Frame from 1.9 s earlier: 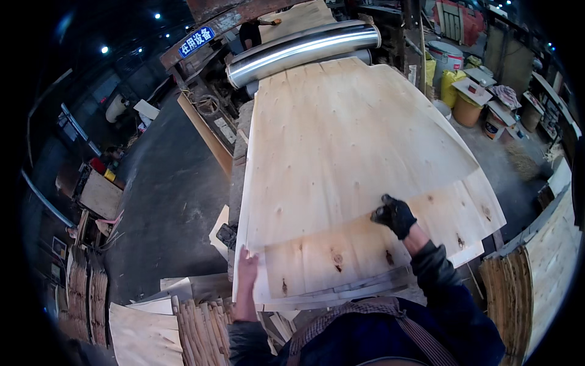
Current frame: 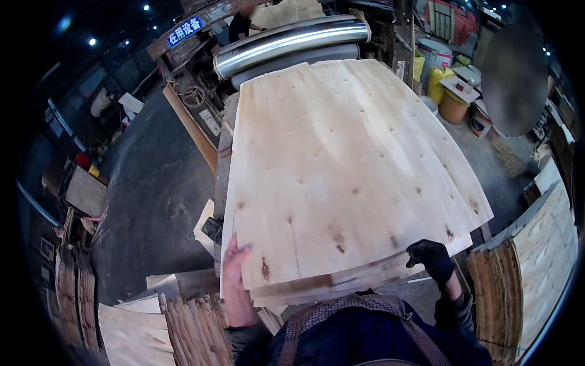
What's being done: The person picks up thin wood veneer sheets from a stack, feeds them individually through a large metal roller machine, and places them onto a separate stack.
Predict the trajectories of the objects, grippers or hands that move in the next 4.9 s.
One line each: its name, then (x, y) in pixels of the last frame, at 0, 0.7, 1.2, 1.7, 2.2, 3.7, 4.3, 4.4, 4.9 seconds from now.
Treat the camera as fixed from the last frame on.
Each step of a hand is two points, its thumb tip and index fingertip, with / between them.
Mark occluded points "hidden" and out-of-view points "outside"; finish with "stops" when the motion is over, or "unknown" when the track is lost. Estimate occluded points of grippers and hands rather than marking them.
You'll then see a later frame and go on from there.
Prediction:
veneer sheet with dark knots: (338, 165) (392, 128) (349, 165) (330, 124) (320, 108) hidden hidden hidden hidden
veneer sheet with small knots: hidden (358, 207) (358, 207) (358, 207) (358, 207) (330, 167) (318, 109) (315, 101) (298, 71)
white veneer sheet with a row of knots: hidden hidden hidden hidden hidden hidden (329, 227) (329, 227) (328, 182)
left hand: (253, 250)/(251, 229) (475, 134)/(457, 122) (287, 247)/(276, 232) (264, 234)/(248, 221) (291, 253)/(275, 241) (235, 249)/(233, 230) (246, 266)/(229, 258) (244, 268)/(226, 261) (220, 261)/(217, 253)
right hand: (414, 254)/(411, 254) (385, 270)/(393, 252) (380, 280)/(389, 260) (364, 174)/(361, 169) (340, 169)/(340, 167) (400, 269)/(395, 274) (345, 158)/(345, 160) (344, 148)/(337, 146) (350, 264)/(337, 264)

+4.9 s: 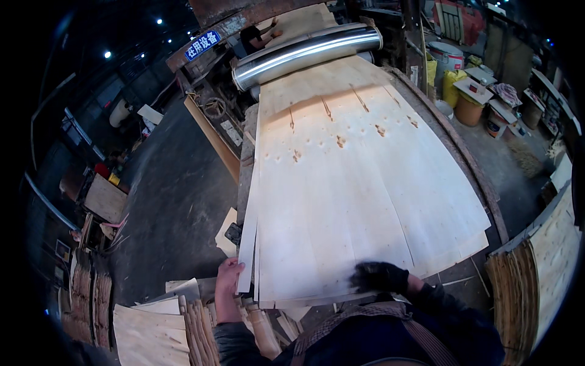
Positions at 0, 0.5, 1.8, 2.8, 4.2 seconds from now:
white veneer sheet with a row of knots: (347, 188) (343, 187) (363, 177) (340, 157) (340, 157)
long wooden pole: (452, 137) (452, 137) (452, 137) (449, 126) (342, 44)
left hand: (242, 265)/(240, 258) (250, 271)/(248, 260) (263, 275)/(262, 276) (384, 191)/(376, 182) (314, 245)/(304, 236)
right hand: (369, 267)/(356, 267) (394, 279)/(382, 282) (462, 263)/(458, 264) (501, 232)/(491, 232) (384, 112)/(379, 110)

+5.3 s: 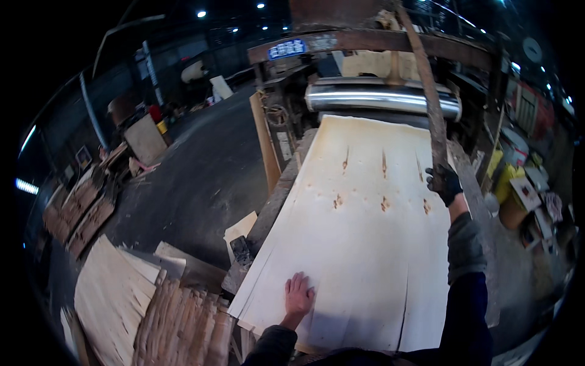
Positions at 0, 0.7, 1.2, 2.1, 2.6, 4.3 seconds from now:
long wooden pole: (430, 87) (428, 96) (428, 96) (427, 92) (460, 142) hidden
right hand: (439, 167)/(436, 162) (439, 166)/(435, 163) (439, 167)/(434, 164) (439, 166)/(434, 164) (475, 273)/(467, 268) (526, 282)/(526, 270)

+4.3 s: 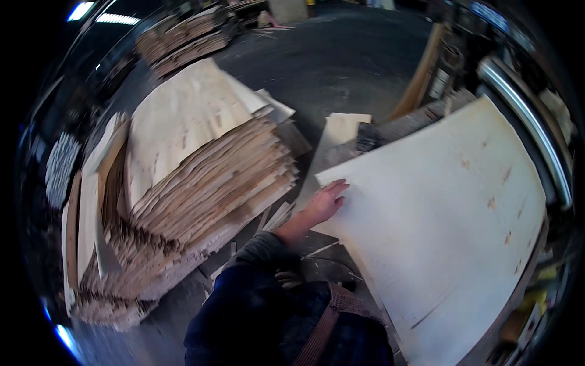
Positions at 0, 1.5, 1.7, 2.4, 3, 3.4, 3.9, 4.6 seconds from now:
bundle of veneer sheets: (183, 119) (165, 120) (163, 123) (175, 177) (168, 193) (155, 214) (179, 199) (187, 166)
left hand: (341, 200)/(346, 186) (191, 174)/(192, 160) (191, 174)/(192, 160) (163, 259)/(161, 258) (167, 265)/(170, 262) (191, 270)/(189, 262) (202, 277)/(205, 271) (165, 235)/(167, 232)
right hand: outside (229, 144)/(232, 140) (228, 144)/(233, 138) (322, 232)/(321, 213) (342, 222)/(340, 203) (280, 164)/(276, 135) (271, 271)/(253, 261) (281, 171)/(276, 179)

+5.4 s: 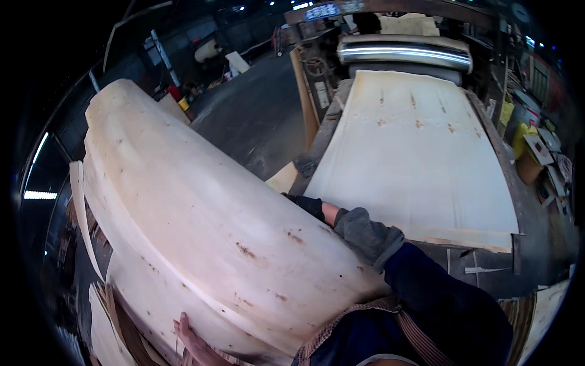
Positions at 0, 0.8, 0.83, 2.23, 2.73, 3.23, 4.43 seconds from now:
bundle of veneer sheets: (210, 229) (362, 135) (363, 136) (422, 163) (421, 166) (405, 168) hidden
veneer sheet with reddish streaks: hidden hidden hidden hidden hidden (391, 155) (398, 118)
left hand: (184, 320)/(179, 314) (290, 158)/(293, 155) (296, 154)/(299, 152) (384, 147)/(390, 150) (347, 160)/(346, 150) (312, 207)/(310, 198) (301, 186)/(297, 175)
right hand: (287, 203)/(283, 213) (427, 165)/(415, 168) (430, 166)/(418, 169) (444, 286)/(433, 284) (399, 258)/(395, 246) (469, 272)/(474, 258) (416, 189)/(412, 191)

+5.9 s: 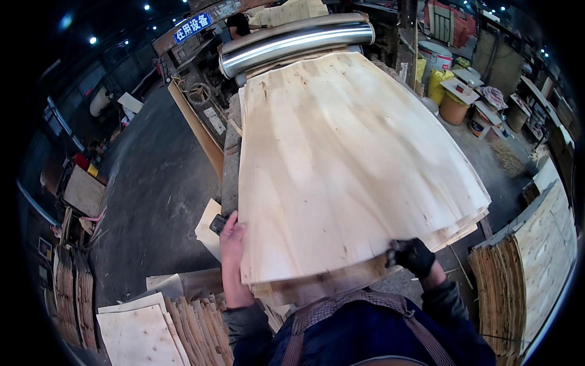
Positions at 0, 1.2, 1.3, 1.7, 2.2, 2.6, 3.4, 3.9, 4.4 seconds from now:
plain pale veneer sheet: (343, 160) (296, 66) (296, 66) hidden hidden hidden hidden hidden hidden
knotty brown-streaked veneer sheet: hidden (342, 174) (337, 173) (342, 149) (330, 100) (314, 74) hidden hidden hidden
knotty brown-streaked veneer sheet: hidden hidden hidden (325, 274) (352, 205) (348, 174) (341, 146) (324, 99) (305, 72)
smooth whitish veneer sheet: hidden hidden hidden hidden hidden hidden (327, 266) (345, 213) (345, 182)
left hand: (245, 228)/(239, 215) (288, 248)/(274, 228) (277, 244)/(264, 224) (244, 233)/(236, 224) (278, 252)/(259, 244) (269, 249)/(260, 233) (240, 234)/(230, 225) (282, 257)/(262, 248) (275, 250)/(266, 229)
right hand: (398, 242)/(391, 247) (400, 262)/(389, 266) (411, 263)/(402, 269) (393, 224)/(386, 227) (339, 159)/(337, 156) (368, 244)/(355, 242) (372, 219)/(368, 220) (331, 165)/(326, 163) (397, 257)/(384, 264)

